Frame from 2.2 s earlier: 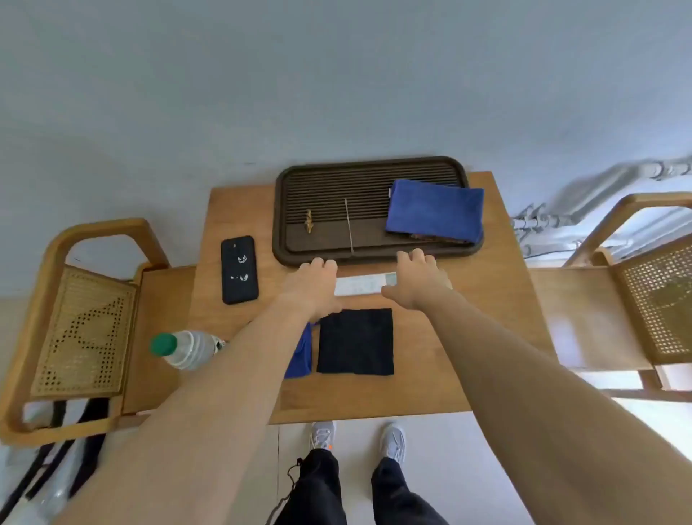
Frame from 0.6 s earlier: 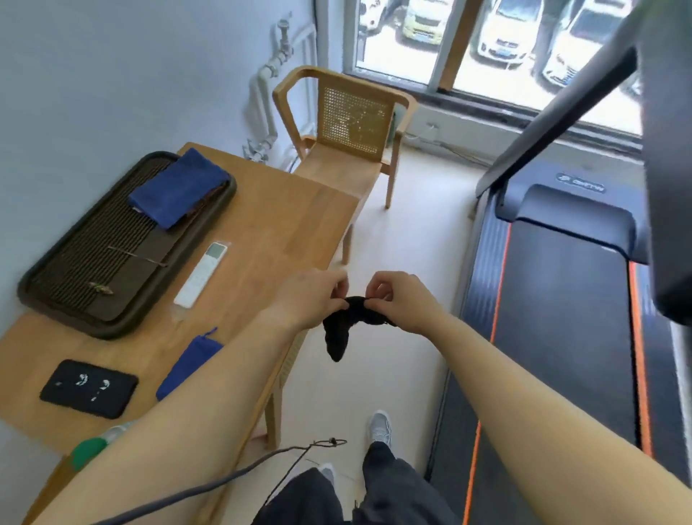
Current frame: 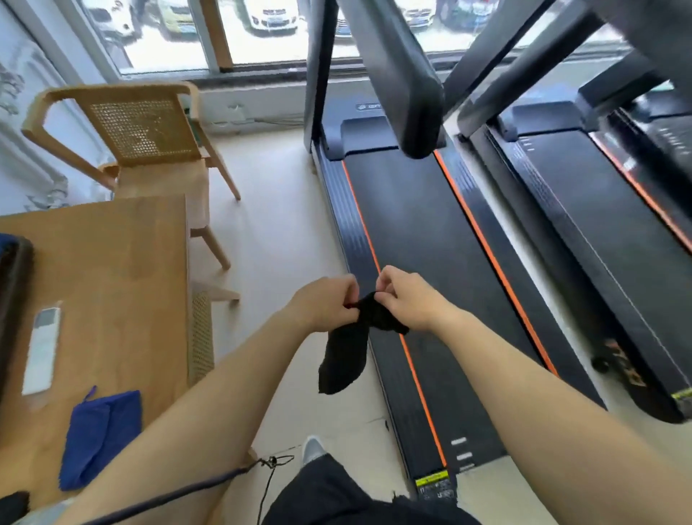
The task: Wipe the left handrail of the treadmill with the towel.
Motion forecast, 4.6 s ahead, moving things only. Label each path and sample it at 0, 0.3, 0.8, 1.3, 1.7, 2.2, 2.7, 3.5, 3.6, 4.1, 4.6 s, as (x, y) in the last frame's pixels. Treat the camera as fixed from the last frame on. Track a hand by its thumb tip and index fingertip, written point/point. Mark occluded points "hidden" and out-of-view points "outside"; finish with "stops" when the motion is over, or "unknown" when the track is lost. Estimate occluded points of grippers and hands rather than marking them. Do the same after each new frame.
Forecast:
black towel: (353, 338) (469, 344) (670, 352) outside (529, 72) (428, 53) (413, 66) (404, 63) (398, 57) (422, 75) (420, 106)
left hand: (355, 312)/(352, 302) (423, 350)/(422, 341) (591, 300)/(575, 295) (644, 182)/(632, 185) (472, 42)/(456, 68) (366, 16)/(367, 13) (400, 30)/(389, 66) (394, 12)/(386, 61) (384, 10)/(377, 55) (406, 85)/(412, 96) (397, 130)/(413, 124)
right hand: (378, 294)/(381, 293) (497, 310)/(497, 312) outside outside (556, 31)/(550, 52) (449, 8)/(443, 23) (411, 53)/(402, 74) (393, 32)/(387, 49) (390, 12)/(382, 40) (432, 76)/(424, 71) (426, 117)/(426, 86)

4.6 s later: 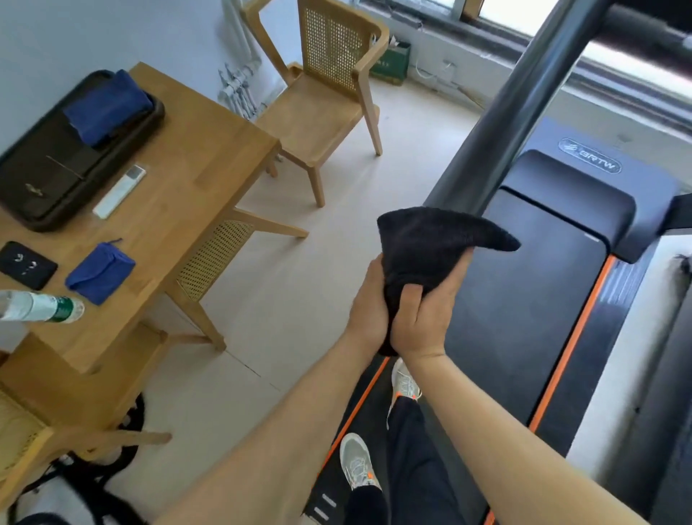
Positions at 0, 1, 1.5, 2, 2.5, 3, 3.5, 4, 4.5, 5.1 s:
black towel: (416, 260) (478, 164) (496, 135) (491, 145) (534, 85) (561, 50) (551, 64) (558, 35) outside outside
left hand: (383, 259)/(411, 266) (481, 114)/(466, 149) (513, 72)/(487, 115) (500, 77)/(491, 119) (570, 24)/(544, 61) outside/(556, 25) outside/(557, 23) (559, 5)/(548, 31) outside outside
right hand: (417, 275)/(469, 238) (523, 117)/(518, 126) (546, 92)/(531, 117) (515, 107)/(510, 129) (569, 43)/(545, 70) (598, 7)/(559, 36) (589, 31)/(547, 56) outside outside outside

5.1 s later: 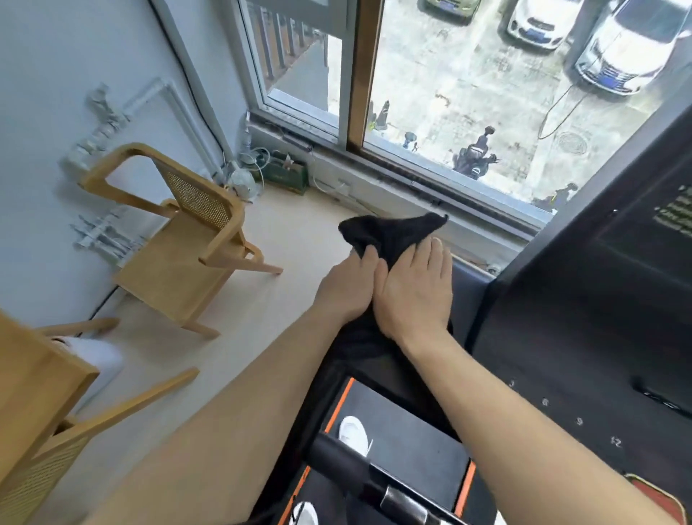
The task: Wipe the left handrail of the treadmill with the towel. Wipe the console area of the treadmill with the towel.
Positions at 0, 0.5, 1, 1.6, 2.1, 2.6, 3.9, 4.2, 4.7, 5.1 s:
black towel: (378, 271) (398, 253) (390, 260) (409, 267) (405, 283) (409, 285) (372, 361) (383, 361) (396, 357) (399, 354)
left hand: (369, 248)/(372, 261) (391, 216)/(370, 226) (399, 217)/(395, 232) (428, 233)/(424, 237) (414, 264)/(405, 243) (413, 267)/(418, 232) (366, 329)/(364, 286) (404, 342)/(384, 296) (397, 318)/(372, 258) (397, 318)/(374, 258)
right hand: (386, 259)/(417, 253) (421, 230)/(431, 249) (412, 215)/(408, 229) (446, 254)/(449, 263) (424, 274)/(465, 258) (419, 279)/(464, 258) (376, 356)/(405, 312) (414, 371)/(433, 372) (457, 324)/(449, 314) (441, 301)/(438, 297)

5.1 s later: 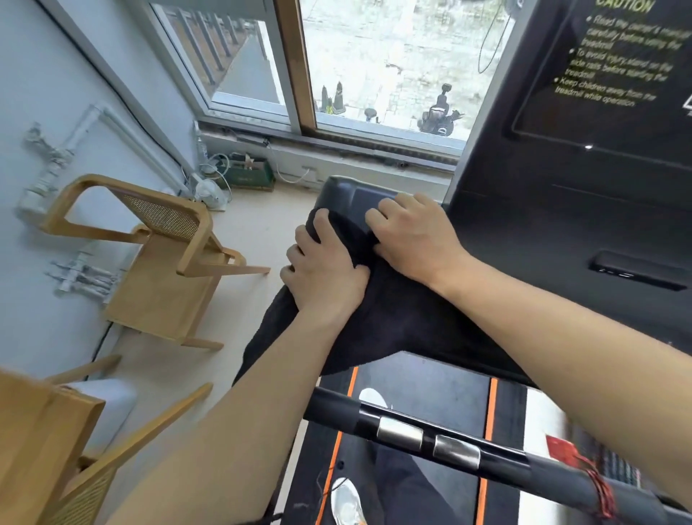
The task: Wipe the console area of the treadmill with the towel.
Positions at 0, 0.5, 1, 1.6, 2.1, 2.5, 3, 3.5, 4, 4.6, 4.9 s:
black towel: (368, 298) (373, 291) (374, 281) (338, 295) (354, 283) (347, 271) (356, 266) (354, 281) (358, 294) (314, 387) (296, 452)
left hand: (358, 265)/(321, 212) (356, 258)/(335, 209) (368, 249)/(342, 181) (356, 287)/(354, 276) (379, 300)/(364, 301) (364, 284)/(370, 264) (389, 254)/(375, 213) (370, 275)/(358, 236) (359, 281)/(349, 238) (314, 408)/(305, 359) (357, 474)/(350, 414)
right hand: (396, 238)/(391, 234) (405, 240)/(399, 239) (425, 253)/(415, 260) (383, 311)/(388, 323) (410, 281)/(426, 285) (383, 316)/(391, 320) (384, 285)/(413, 251) (344, 312)/(401, 275) (336, 316)/(404, 280) (403, 395)/(386, 371) (455, 459)/(436, 452)

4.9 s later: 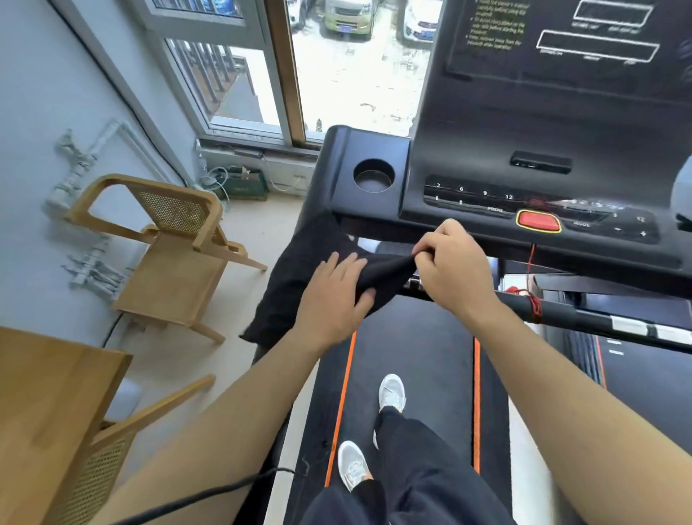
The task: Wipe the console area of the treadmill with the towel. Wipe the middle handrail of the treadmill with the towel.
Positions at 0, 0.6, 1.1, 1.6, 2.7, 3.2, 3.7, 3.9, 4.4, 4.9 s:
black towel: (324, 276) (364, 281) (361, 282) (358, 282) (414, 300) (431, 302) (447, 309) (438, 300) (447, 307) (443, 298)
left hand: (367, 290)/(358, 263) (363, 281)/(357, 273) (350, 278)/(357, 275) (363, 284)/(361, 277) (425, 310)/(419, 298) (447, 314)/(440, 299) (462, 319)/(456, 306) (461, 309)/(456, 299) (465, 320)/(457, 309) (464, 309)/(458, 294)
right hand: (428, 250)/(417, 255) (380, 289)/(382, 280) (387, 291)/(384, 285) (376, 292)/(383, 283) (436, 311)/(440, 303) (453, 314)/(458, 306) (476, 319)/(473, 314) (470, 316)/(475, 307) (475, 320)/(479, 313) (475, 317)/(483, 308)

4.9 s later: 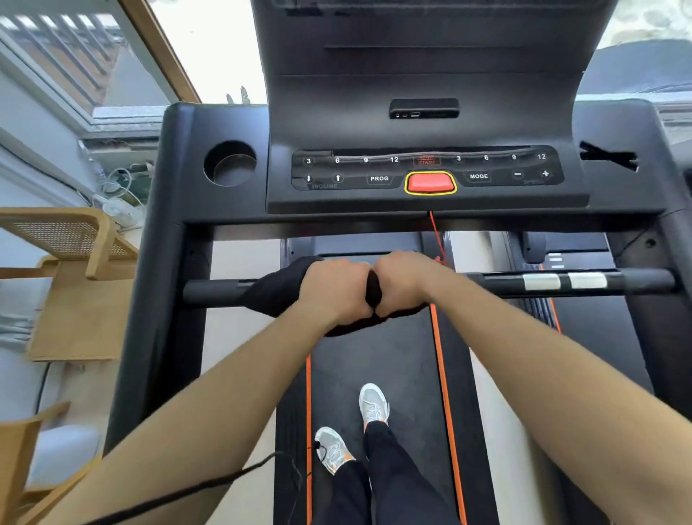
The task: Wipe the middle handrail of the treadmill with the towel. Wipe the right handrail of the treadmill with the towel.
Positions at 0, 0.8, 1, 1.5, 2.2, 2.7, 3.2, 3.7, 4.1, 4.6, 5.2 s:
black towel: (344, 294) (369, 316) (384, 330) (535, 332) (499, 294) (494, 290) (497, 304) (497, 293) (512, 284) (541, 284) (566, 297)
left hand: (369, 301)/(361, 284) (317, 303)/(325, 288) (381, 320)/(380, 307) (491, 304)/(468, 285) (482, 306)/(478, 276) (475, 298)/(470, 287) (484, 309)/(478, 295) (485, 301)/(477, 290) (493, 288)/(493, 281) (525, 289)/(523, 280) (563, 302)/(552, 288)
right hand: (381, 308)/(387, 297) (389, 331)/(394, 279) (411, 328)/(414, 285) (588, 284)/(611, 289) (521, 295)/(516, 275) (509, 301)/(507, 289) (506, 308)/(505, 295) (508, 300)/(508, 288) (525, 292)/(533, 281) (550, 292)/(557, 282) (579, 299)/(585, 287)

